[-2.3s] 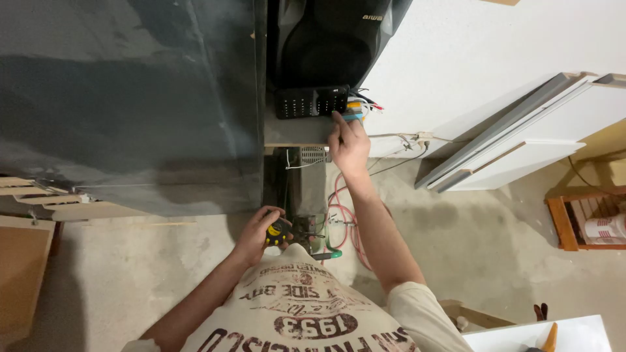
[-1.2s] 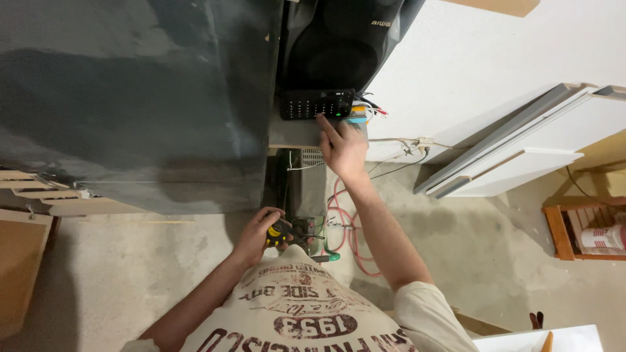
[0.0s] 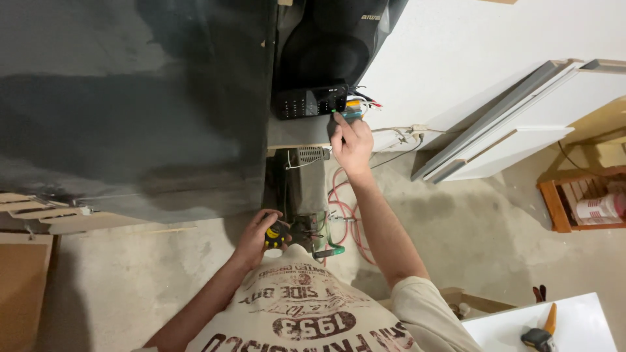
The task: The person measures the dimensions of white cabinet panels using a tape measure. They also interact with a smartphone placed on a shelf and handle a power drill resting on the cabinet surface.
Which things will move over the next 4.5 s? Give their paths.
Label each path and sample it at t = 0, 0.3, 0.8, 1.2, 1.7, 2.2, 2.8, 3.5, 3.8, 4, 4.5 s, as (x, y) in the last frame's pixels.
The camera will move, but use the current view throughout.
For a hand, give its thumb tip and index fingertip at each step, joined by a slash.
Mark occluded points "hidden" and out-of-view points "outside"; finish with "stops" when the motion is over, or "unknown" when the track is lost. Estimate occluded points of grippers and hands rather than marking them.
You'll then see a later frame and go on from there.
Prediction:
yellow and black tape measure: (277, 236) (275, 241) (366, 290) (423, 345) outside (534, 256) (595, 253) outside outside outside outside
left hand: (276, 214)/(281, 215) (276, 220)/(283, 223) (361, 277)/(362, 278) (419, 330)/(410, 322) (533, 299)/(526, 293) (556, 272)/(538, 274) (605, 276)/(592, 267) outside outside outside outside
right hand: (340, 125)/(334, 114) (339, 177)/(335, 177) (361, 291)/(381, 275) (427, 337)/(439, 325) outside (542, 263)/(542, 265) (595, 307)/(584, 300) outside outside outside outside

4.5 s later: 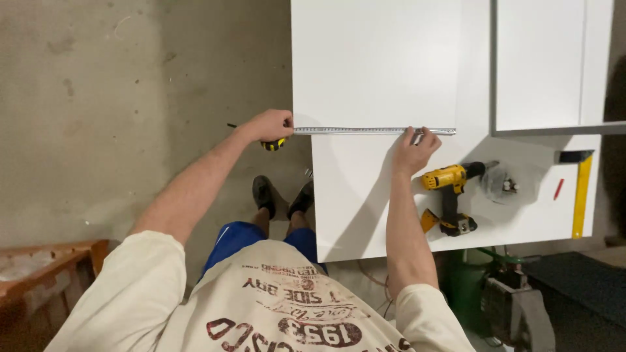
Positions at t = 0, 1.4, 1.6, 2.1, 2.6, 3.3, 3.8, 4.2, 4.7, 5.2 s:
left hand: (293, 134)/(289, 132) (294, 133)/(286, 134) (294, 134)/(286, 135) (292, 133)/(287, 135) (292, 133)/(290, 136) (291, 133)/(290, 135) (293, 132)/(282, 133) (292, 138)/(280, 141) (290, 145)/(279, 150) (289, 132)/(283, 136)

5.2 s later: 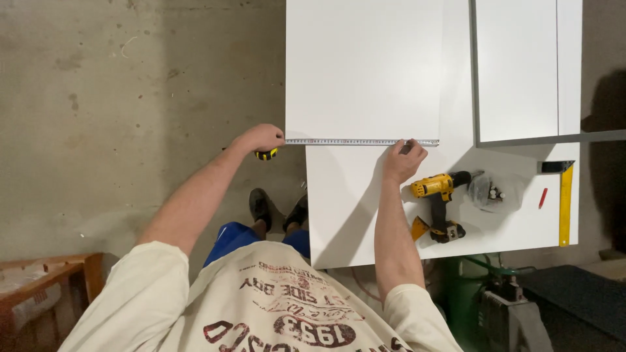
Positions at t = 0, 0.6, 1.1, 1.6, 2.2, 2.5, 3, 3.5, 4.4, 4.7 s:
yellow and black tape measure: (266, 154) (266, 152) (265, 151) (265, 151) (263, 166) (232, 161) (278, 212) (337, 232) (420, 46) (428, 39)
left hand: (287, 143)/(281, 147) (283, 144)/(282, 149) (283, 143)/(283, 147) (282, 144)/(282, 148) (269, 148)/(269, 153) (230, 146)/(233, 149) (254, 59)/(262, 71) outside outside outside
right hand: (400, 141)/(410, 141) (400, 143)/(410, 142) (401, 141)/(411, 141) (400, 141)/(410, 141) (254, 179)/(274, 156) (214, 163)/(231, 142) (268, 212)/(282, 193) (328, 230)/(337, 217) (411, 47)/(426, 36) (420, 42)/(435, 28)

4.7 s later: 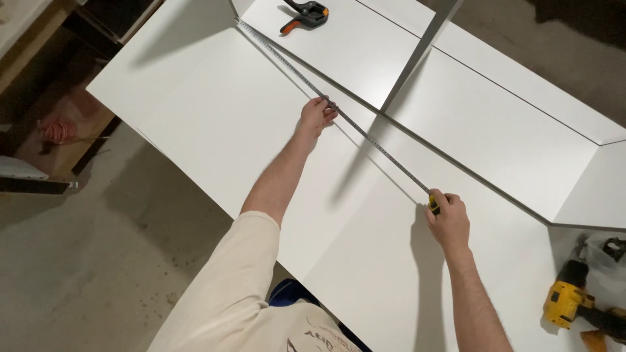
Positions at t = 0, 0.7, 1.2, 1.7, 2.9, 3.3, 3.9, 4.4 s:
yellow and black tape measure: (434, 202) (440, 197) (559, 256) (568, 252) (569, 251) (546, 245) (553, 243) (562, 240)
yellow and black cordless drill: (575, 305) (575, 305) (575, 305) (560, 296) (549, 322) stops
left hand: (325, 101)/(325, 98) (325, 98)/(323, 96) (427, 215)/(430, 212) (559, 342)/(580, 311) (431, 171)/(427, 160) (375, 120)/(364, 110) (414, 159)/(405, 142) (509, 215)/(518, 211)
right hand: (429, 208)/(431, 192) (437, 203)/(438, 186) (552, 262)/(555, 240) (562, 253)/(563, 235) (563, 252)/(563, 244) (539, 248)/(536, 236) (544, 245)/(544, 234) (555, 241)/(551, 232)

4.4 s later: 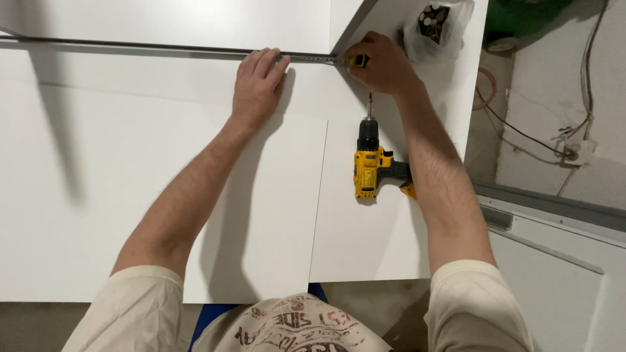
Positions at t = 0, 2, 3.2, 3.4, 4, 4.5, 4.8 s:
yellow and black tape measure: (357, 61) (361, 40) outside outside (505, 348) (582, 243) (605, 149)
left hand: (284, 69)/(286, 58) (306, 37)/(299, 41) outside outside/(160, 338) (504, 339)/(494, 329) (579, 238)/(570, 241) (585, 129)/(593, 134)
right hand: (350, 66)/(344, 57) (355, 54)/(352, 47) outside/(331, 350) outside outside/(504, 331) (577, 248)/(571, 225) outside/(622, 120)

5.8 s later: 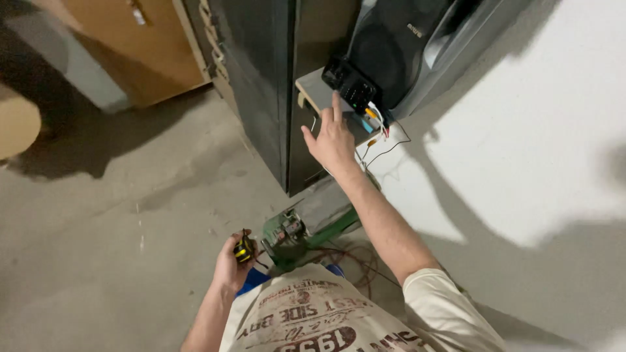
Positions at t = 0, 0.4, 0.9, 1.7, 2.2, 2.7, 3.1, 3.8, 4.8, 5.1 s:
yellow and black tape measure: (244, 250) (233, 180) (216, 162) (217, 160) stops
left hand: (238, 234)/(249, 234) (241, 167)/(247, 173) (229, 152)/(234, 159) (229, 151)/(235, 159) (232, 148)/(237, 155) stops
right hand: (303, 128)/(322, 119) (305, 111)/(325, 107) (310, 105)/(319, 115) (320, 102)/(324, 112) (319, 101)/(322, 114) (317, 101)/(321, 109) (329, 107)/(329, 120) (321, 103)/(323, 116) (316, 106)/(323, 114) (328, 113)/(330, 123)

